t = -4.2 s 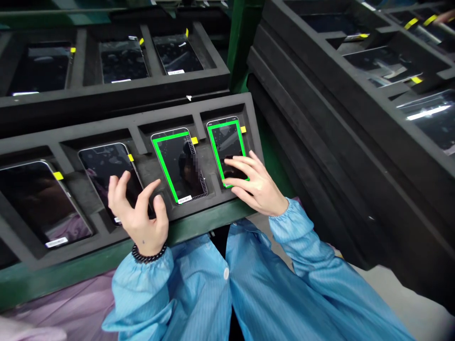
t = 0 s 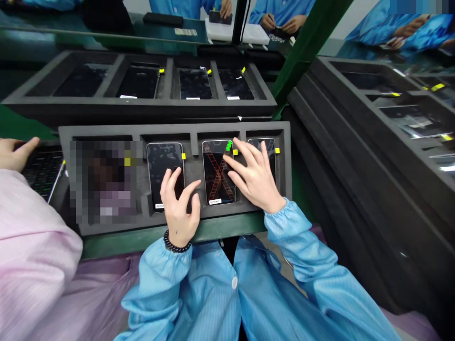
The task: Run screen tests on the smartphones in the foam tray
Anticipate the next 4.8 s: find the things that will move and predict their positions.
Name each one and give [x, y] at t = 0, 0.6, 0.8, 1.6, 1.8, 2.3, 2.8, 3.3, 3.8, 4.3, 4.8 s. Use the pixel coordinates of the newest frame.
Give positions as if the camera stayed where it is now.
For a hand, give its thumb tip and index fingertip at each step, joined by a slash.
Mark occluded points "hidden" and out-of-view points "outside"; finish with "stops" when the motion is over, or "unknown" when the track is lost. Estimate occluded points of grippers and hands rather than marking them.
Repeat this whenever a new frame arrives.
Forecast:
dark foam tray holding four smartphones: [193, 174] [193, 174] [193, 174] [193, 174] [182, 178] stops
left hand: [196, 195]/[199, 182] [195, 195]/[200, 182] [195, 194]/[200, 182] [191, 196]/[196, 182] [176, 197]/[180, 180] [175, 197]/[179, 180] stops
right hand: [228, 172]/[222, 159] [210, 168]/[206, 151] [207, 161]/[203, 145] [285, 181]/[297, 161] [273, 185]/[289, 162] [260, 169]/[254, 157] [251, 174]/[244, 161] [259, 186]/[251, 181] [270, 164]/[262, 150] [249, 203]/[243, 202] [230, 170]/[222, 161]

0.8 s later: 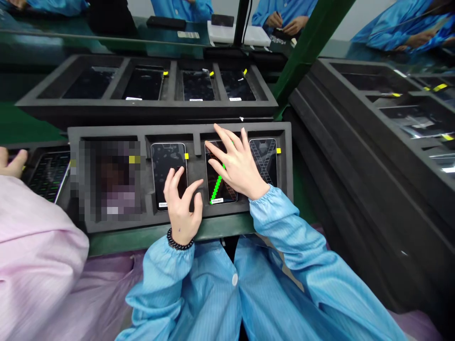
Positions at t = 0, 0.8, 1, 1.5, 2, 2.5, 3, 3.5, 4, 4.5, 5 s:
dark foam tray holding four smartphones: [196, 174] [196, 174] [186, 177] stops
left hand: [198, 194]/[203, 181] [194, 195]/[199, 182] [180, 196]/[184, 180] [178, 196]/[182, 180] [178, 196]/[181, 180] [177, 196]/[181, 180] [178, 196]/[181, 180] [177, 196]/[181, 180] stops
right hand: [210, 161]/[206, 145] [286, 181]/[299, 161] [275, 184]/[290, 163] [262, 169]/[256, 157] [252, 174]/[245, 161] [260, 186]/[253, 181] [271, 164]/[264, 151] [251, 203]/[245, 201] [232, 170]/[225, 161] [223, 160]/[218, 148] [199, 206]/[196, 195]

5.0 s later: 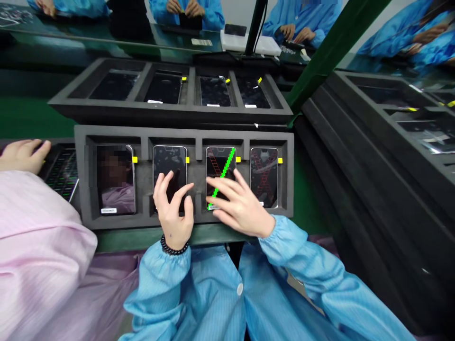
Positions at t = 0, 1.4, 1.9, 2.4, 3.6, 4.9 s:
left hand: [187, 196]/[192, 185] [194, 206]/[205, 189] unknown
right hand: [212, 210]/[209, 199] [271, 198]/[255, 194] unknown

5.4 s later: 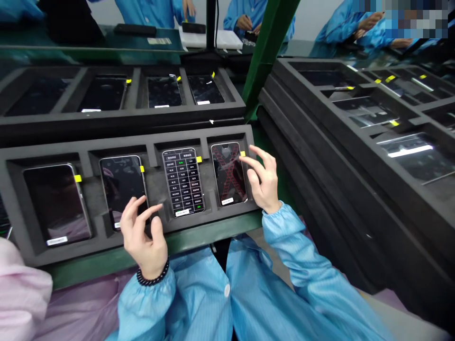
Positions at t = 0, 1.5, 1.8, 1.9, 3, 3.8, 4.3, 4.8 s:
left hand: [157, 217]/[161, 206] [161, 206]/[165, 194] stops
right hand: [249, 169]/[238, 159] [218, 158]/[213, 147] [220, 163]/[215, 154] [222, 166]/[217, 159] [249, 190]/[243, 194] [236, 186]/[230, 178] [227, 205]/[222, 204] [252, 160]/[242, 153]

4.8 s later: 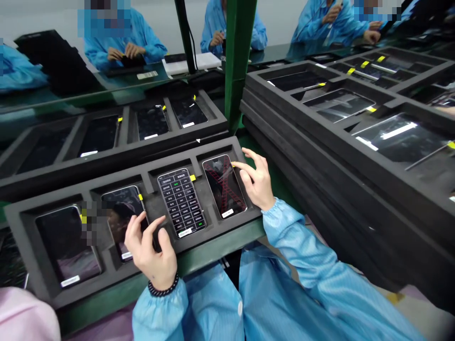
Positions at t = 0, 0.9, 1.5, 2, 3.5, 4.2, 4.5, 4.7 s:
left hand: [163, 229]/[164, 218] [164, 228]/[164, 218] [163, 228]/[165, 218] [163, 228]/[164, 217] [163, 273]/[183, 245] [173, 238]/[170, 229] stops
right hand: [242, 170]/[232, 164] [229, 177]/[224, 168] [229, 219]/[224, 215] [226, 214]/[221, 212] [242, 176]/[243, 155] [229, 172]/[223, 162] [230, 180]/[224, 170] [231, 190]/[224, 180]

